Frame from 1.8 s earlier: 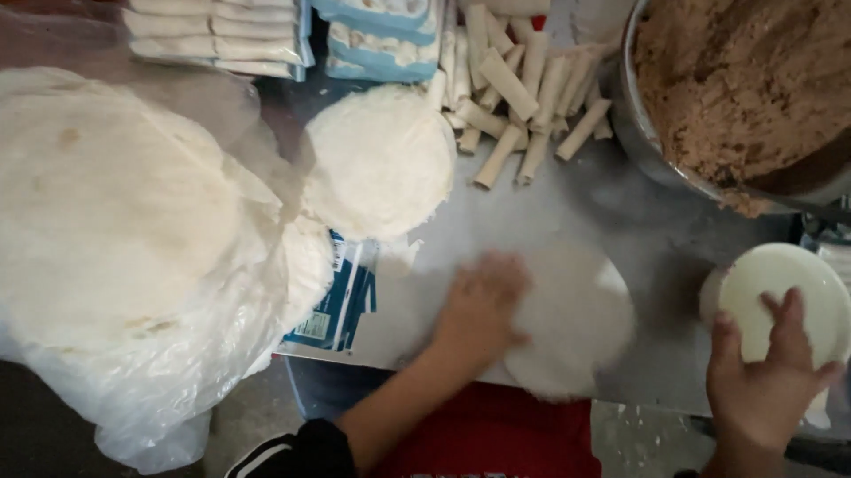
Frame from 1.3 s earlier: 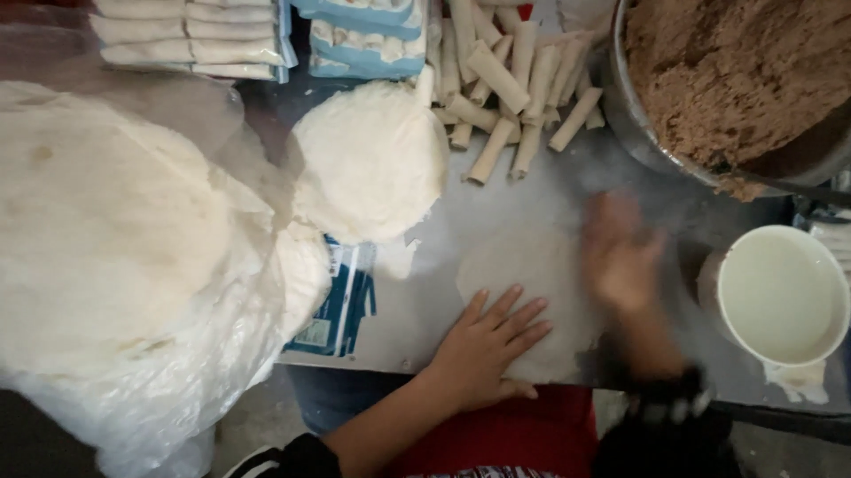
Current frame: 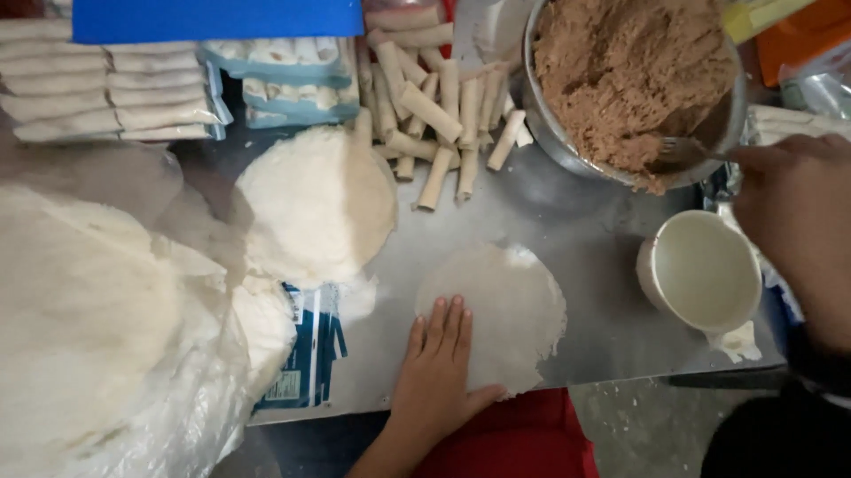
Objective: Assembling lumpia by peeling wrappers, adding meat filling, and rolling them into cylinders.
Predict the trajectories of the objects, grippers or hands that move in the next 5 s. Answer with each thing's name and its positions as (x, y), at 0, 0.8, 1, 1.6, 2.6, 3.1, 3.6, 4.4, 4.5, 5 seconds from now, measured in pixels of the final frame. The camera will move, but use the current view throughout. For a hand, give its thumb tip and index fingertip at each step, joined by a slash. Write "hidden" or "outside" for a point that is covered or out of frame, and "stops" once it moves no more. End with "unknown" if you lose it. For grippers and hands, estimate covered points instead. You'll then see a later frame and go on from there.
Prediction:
thin round lumpia wrapper: (492, 316) (483, 318) (478, 319) (479, 311) (483, 321) (482, 316) (483, 311) (480, 292) (479, 295) (479, 286)
metal fork: (698, 153) (527, 320) hidden hidden hidden hidden hidden hidden hidden hidden
left hand: (507, 392)/(469, 309) (504, 393)/(455, 309) (497, 404)/(479, 349) (488, 337)/(488, 349) (449, 361)/(451, 359) (470, 345)/(480, 347) (475, 331)/(478, 335) (471, 298)/(472, 299) (476, 302)/(474, 305) (471, 279)/(469, 285)
right hand: (760, 184)/(734, 159) (578, 324)/(557, 317) (642, 299)/(619, 288) (512, 340)/(507, 333) (534, 350)/(525, 350) (502, 353)/(495, 356) (507, 353)/(500, 344) (509, 300)/(501, 292) (506, 321)/(498, 307) (491, 298)/(489, 287)

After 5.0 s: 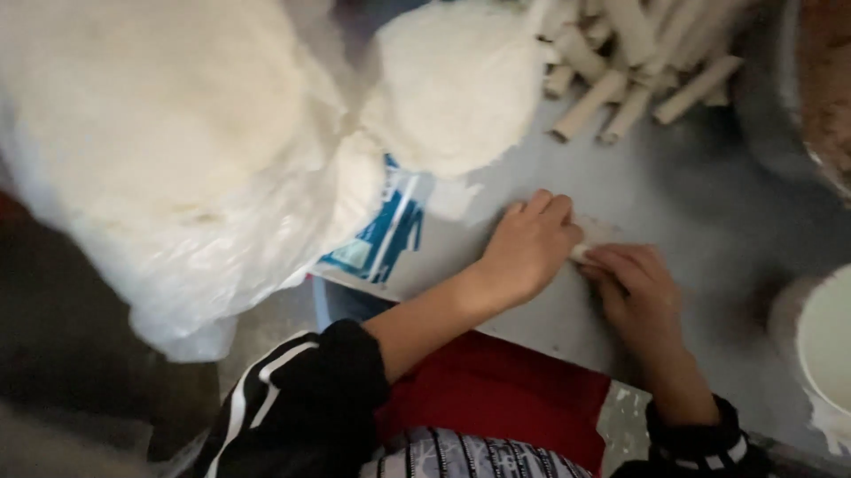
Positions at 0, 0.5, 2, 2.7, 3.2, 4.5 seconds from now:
thin round lumpia wrapper: (582, 248) (601, 233) (567, 241) (530, 27) stops
small stack of round wrappers: (455, 88) (455, 88) (455, 88) (455, 88) (498, 182) (544, 236)
left hand: (578, 237)/(571, 243) (586, 232)/(584, 223) (555, 245)/(570, 176) (567, 110)/(539, 42) (501, 259)/(502, 223) (559, 255)/(570, 251)
right hand: (586, 267)/(589, 255) (601, 237)/(601, 232) (572, 256)/(576, 235) (604, 227)/(610, 211) (560, 235)/(548, 226) (592, 257)/(596, 238)

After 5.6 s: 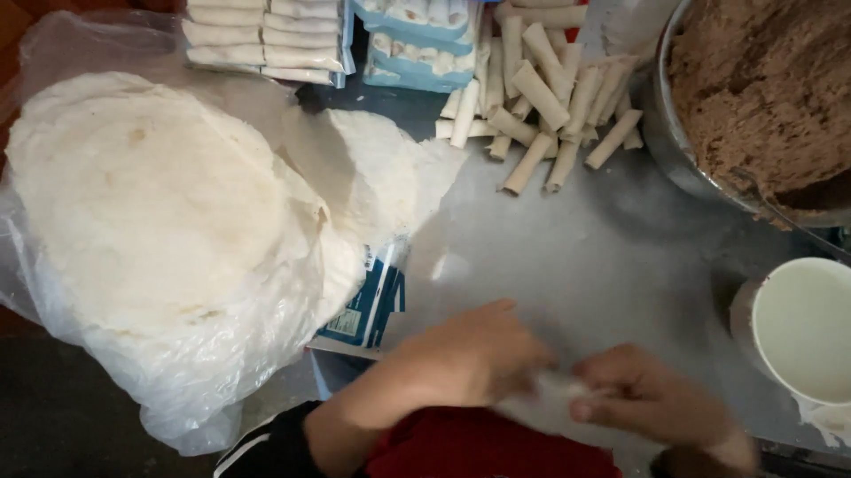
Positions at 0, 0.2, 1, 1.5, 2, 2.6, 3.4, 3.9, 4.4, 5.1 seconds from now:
metal fork: (787, 219) (787, 219) (787, 219) (787, 219) (787, 219) (782, 200) (681, 306) (593, 339) (767, 205) (740, 239)
thin round lumpia wrapper: (552, 401) (616, 307) (538, 265) (613, 211) (517, 323) (530, 318) (533, 322) (532, 313) (533, 301) (534, 299)
left hand: (522, 371)/(534, 352) (557, 304)/(581, 291) (498, 346)/(506, 337) (579, 271)/(585, 266) (498, 383)/(509, 373) (533, 356)/(536, 299) (536, 379)/(529, 297) (522, 386)/(523, 305) (526, 348)/(504, 336) (517, 348)/(525, 352)
right hand: (570, 392)/(606, 407) (650, 325)/(651, 310) (572, 257)/(577, 217) (582, 226)/(571, 208) (563, 263)/(565, 225) (771, 241)/(753, 215) (737, 347)/(711, 326) (627, 352)/(610, 345) (777, 226)/(761, 188) (544, 365)/(538, 361)

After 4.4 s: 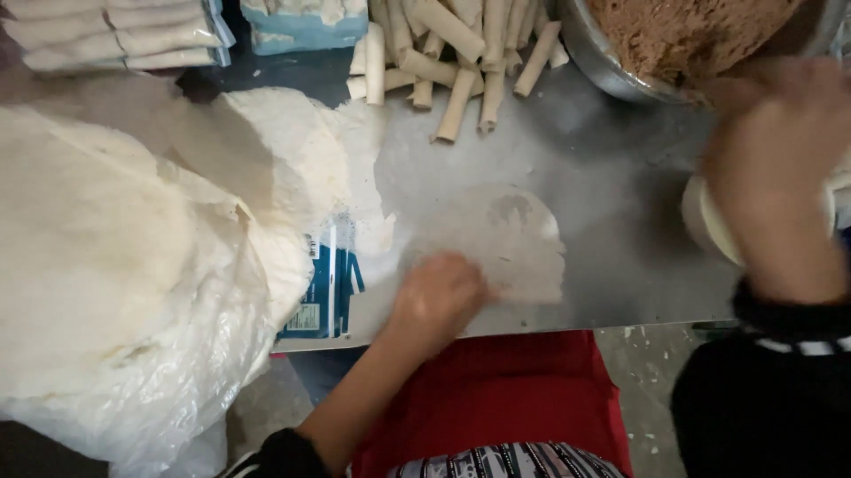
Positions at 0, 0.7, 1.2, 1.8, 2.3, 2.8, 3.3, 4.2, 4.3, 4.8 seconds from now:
metal fork: (698, 88) (679, 133) stops
thin round lumpia wrapper: (489, 247) (488, 248) (488, 245) (495, 239) (498, 234) (496, 226) (500, 204) (438, 8) outside outside
left hand: (497, 294)/(474, 289) (487, 296)/(496, 299) (450, 287)/(455, 293) (478, 266)/(487, 259) (480, 237)/(486, 241) (477, 215)/(483, 220) (494, 228)/(490, 185) (432, 109)/(423, 84) (396, 103)/(369, 42) (338, 161)/(317, 149)
right hand: (713, 109)/(692, 73) (519, 307)/(512, 304) (552, 294)/(537, 283) (513, 259)/(504, 255) (513, 241)/(512, 238) (518, 217)/(510, 216) (516, 200)/(512, 197) (519, 209)/(519, 194) (529, 202)/(522, 192) (532, 198)/(521, 193)

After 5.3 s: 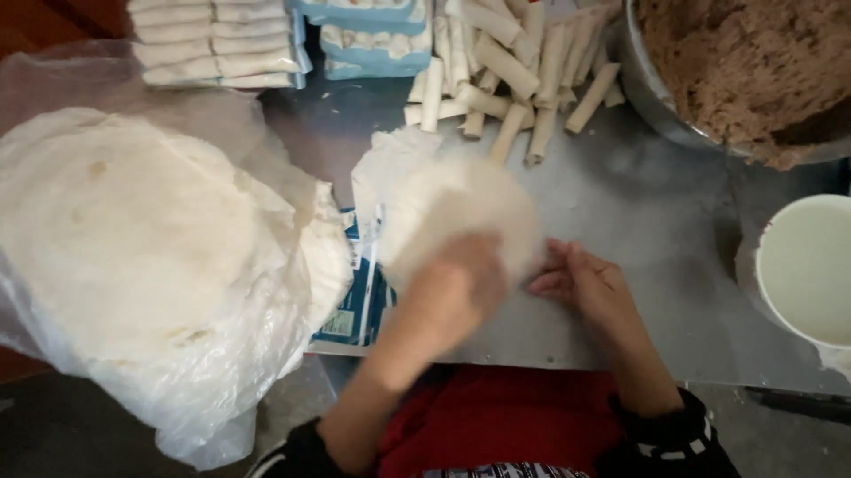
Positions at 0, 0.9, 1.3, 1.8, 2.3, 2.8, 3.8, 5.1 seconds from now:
small stack of round wrappers: (463, 228) (460, 248) (453, 253) (455, 267) (474, 286) (484, 312) (492, 325) (142, 245)
thin round lumpia wrapper: hidden hidden hidden hidden hidden hidden (563, 374) (596, 387)
left hand: (493, 284)/(494, 266) (506, 277)/(503, 286) (502, 279)/(506, 281) (500, 300)/(506, 299) (528, 348)/(530, 328) (508, 338)/(513, 334) (519, 356)/(516, 356) (188, 308)/(61, 283)
right hand: (576, 245)/(547, 245) (530, 276)/(526, 280) (524, 278)/(513, 276) (520, 303)/(513, 297) (528, 330)/(535, 315) (543, 354)/(534, 344) (599, 367)/(597, 355) (607, 374)/(597, 364)

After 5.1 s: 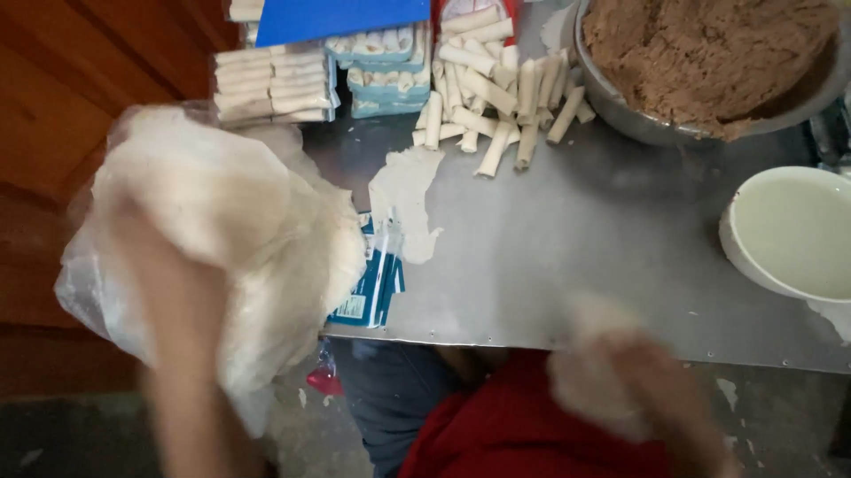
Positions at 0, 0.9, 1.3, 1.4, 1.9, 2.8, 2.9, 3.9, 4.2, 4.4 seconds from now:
metal fork: (679, 146) (679, 146) (679, 146) (679, 146) (679, 146) (679, 146) (679, 146) (760, 82) (717, 94) (728, 89)
thin round lumpia wrapper: (601, 365) (541, 257) (541, 257) (541, 257) (547, 255) (534, 285) stops
torn wrapper piece: (406, 197) (409, 193) (521, 431) (547, 380) (545, 280) (531, 302) stops
left hand: (227, 244)/(144, 198) (395, 245)/(403, 229) (528, 395)/(526, 341) (511, 375)/(514, 352) (512, 325)/(538, 310) (520, 360)/(531, 334) (521, 358)/(529, 334) (527, 352)/(524, 341) stops
right hand: (612, 352)/(602, 348) (605, 322)/(585, 299) (552, 364)/(529, 349) (575, 343)/(554, 335) (650, 251)/(629, 236) (563, 239)/(550, 211) (551, 246)/(538, 216) (839, 72)/(793, 75) (787, 99)/(752, 95) (788, 94)/(755, 85)

